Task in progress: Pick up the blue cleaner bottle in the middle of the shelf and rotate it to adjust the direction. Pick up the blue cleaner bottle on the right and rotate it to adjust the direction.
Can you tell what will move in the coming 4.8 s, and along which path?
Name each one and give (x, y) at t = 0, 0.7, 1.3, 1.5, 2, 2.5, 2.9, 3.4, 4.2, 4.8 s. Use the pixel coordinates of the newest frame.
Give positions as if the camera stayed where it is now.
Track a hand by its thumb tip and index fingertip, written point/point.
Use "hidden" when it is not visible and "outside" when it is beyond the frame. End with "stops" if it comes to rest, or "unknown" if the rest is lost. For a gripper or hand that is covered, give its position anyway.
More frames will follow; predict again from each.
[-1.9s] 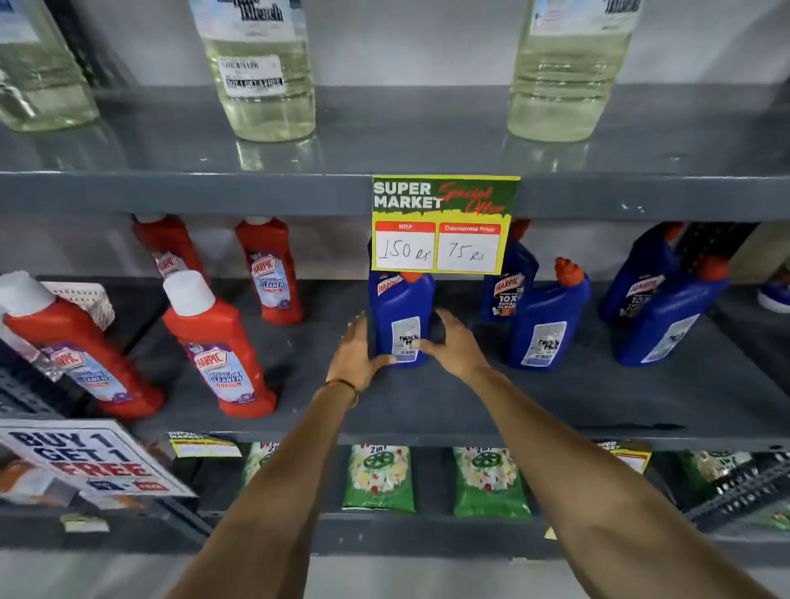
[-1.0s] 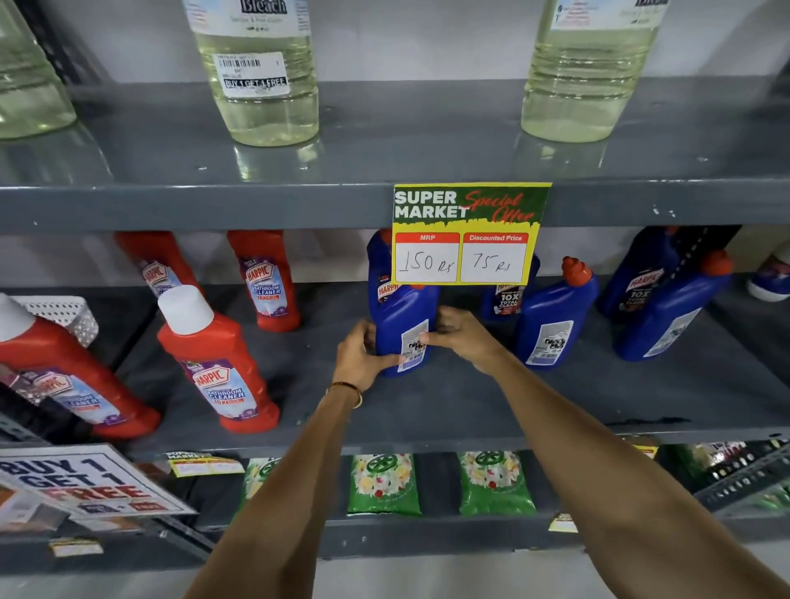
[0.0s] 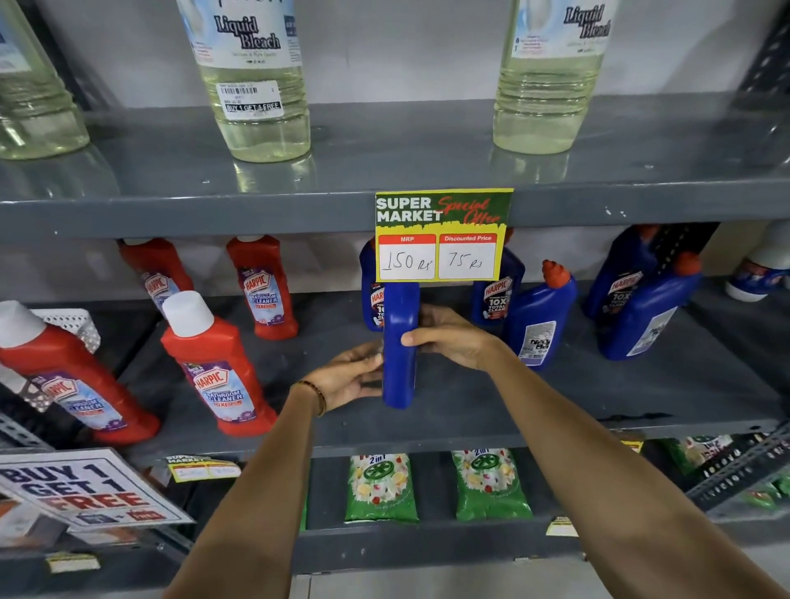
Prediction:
blue Harpic cleaner bottle: (541, 319) (541, 319) (541, 319) (541, 319) (541, 319) (541, 319) (540, 318) (546, 303) (562, 308) (535, 306)
left hand: (391, 360)/(400, 347) (401, 350)/(382, 336) (389, 366)/(366, 350) (388, 368)/(364, 354) (397, 386)/(376, 380) (493, 358)/(464, 351) (535, 353)/(511, 330) (543, 336)/(523, 323) (533, 328)/(545, 331) (528, 342)/(507, 325)
right hand: (400, 343)/(391, 321) (403, 330)/(397, 304) (403, 343)/(399, 315) (400, 343)/(398, 313) (444, 365)/(466, 343) (549, 351)/(571, 342) (549, 341)/(551, 318) (554, 314)/(547, 299) (558, 313)/(549, 296) (551, 312)/(542, 288)

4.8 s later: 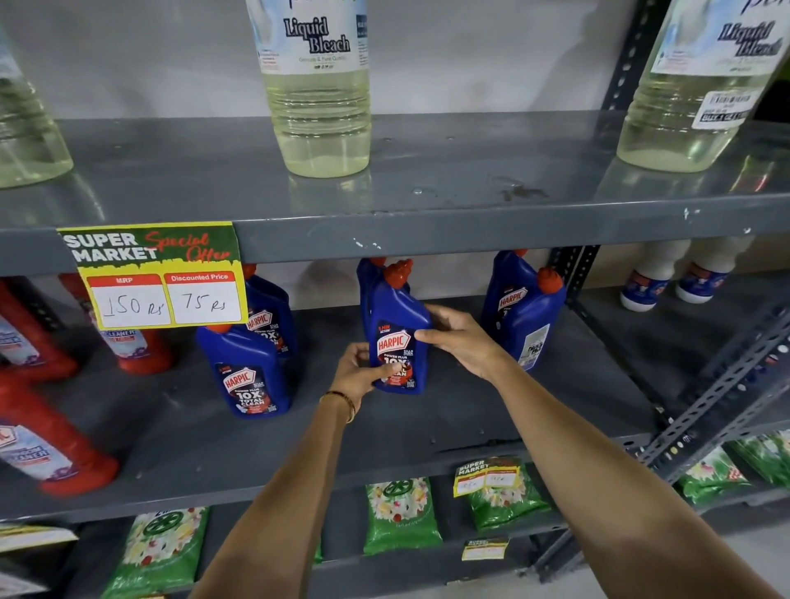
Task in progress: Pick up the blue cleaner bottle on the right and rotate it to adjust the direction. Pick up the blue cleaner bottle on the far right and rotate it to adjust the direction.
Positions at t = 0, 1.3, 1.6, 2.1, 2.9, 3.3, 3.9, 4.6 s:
blue Harpic cleaner bottle: (399, 331) (392, 348) stops
blue Harpic cleaner bottle: (531, 321) (531, 321) (531, 321) (525, 326) (567, 312) (572, 322) (541, 323) (534, 334)
left hand: (400, 368)/(380, 350) (421, 392)/(393, 396) (460, 372)/(420, 389) (528, 360)/(502, 347) (569, 344)/(541, 332) (548, 342)/(560, 346) (545, 365)/(515, 348) (538, 379)/(513, 364)
right hand: (413, 337)/(410, 311) (501, 381)/(515, 367) (539, 357)/(557, 345) (541, 342)/(538, 325) (556, 323)/(556, 294) (577, 325)/(567, 301) (568, 330)/(559, 302) (559, 384)/(546, 354)

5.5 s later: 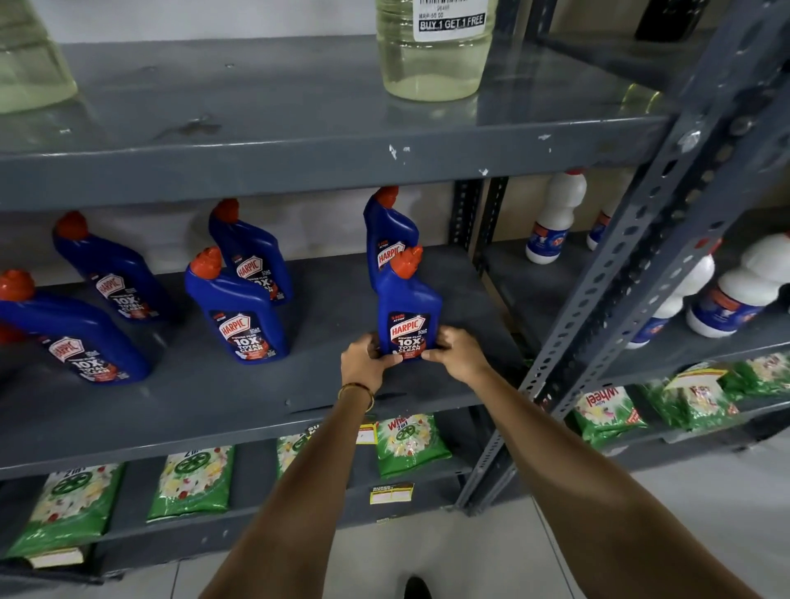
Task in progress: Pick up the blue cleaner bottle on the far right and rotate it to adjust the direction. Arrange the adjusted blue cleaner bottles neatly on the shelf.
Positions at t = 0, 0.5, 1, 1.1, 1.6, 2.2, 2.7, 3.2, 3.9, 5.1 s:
blue Harpic cleaner bottle: (236, 311) (236, 311) (236, 311) (236, 311) (236, 311) (236, 311) (238, 310) (233, 336) (227, 362) (224, 362)
blue Harpic cleaner bottle: (407, 310) (415, 332) stops
left hand: (404, 358)/(388, 343) (409, 387)/(389, 363) (410, 388)/(389, 365) (411, 388)/(387, 365) (361, 396)/(341, 367) (235, 385)/(220, 365) (242, 353)/(236, 342) (237, 380)/(232, 360) (232, 408)/(226, 382) (66, 419)/(69, 403)
right hand: (420, 359)/(423, 336) (428, 383)/(433, 362) (429, 385)/(431, 360) (428, 384)/(430, 359) (424, 394)/(439, 373) (289, 381)/(317, 362) (262, 350)/(280, 328) (263, 373)/(276, 353) (259, 404)/(271, 389) (139, 413)/(172, 399)

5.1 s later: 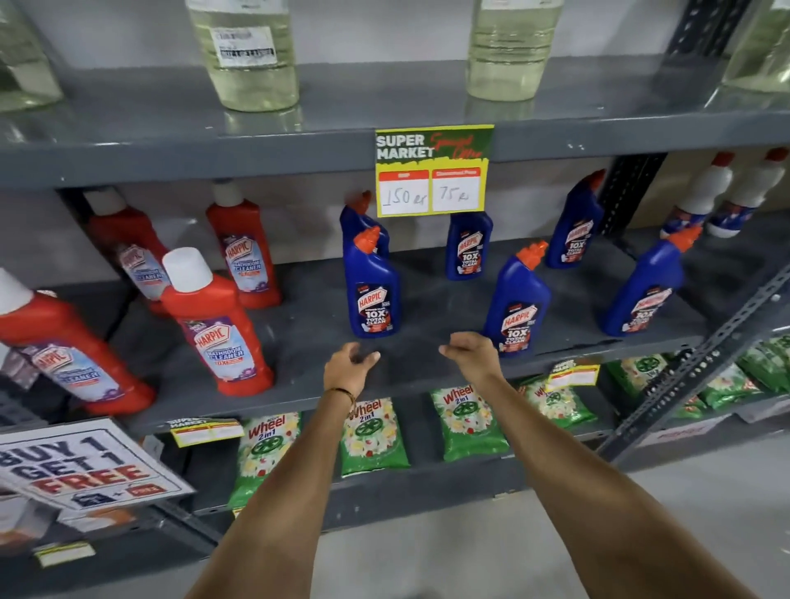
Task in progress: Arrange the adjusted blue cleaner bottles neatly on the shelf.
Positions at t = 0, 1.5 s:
blue Harpic cleaner bottle: (372, 288) (381, 322)
right hand: (439, 348)/(449, 341) (403, 356)/(406, 345)

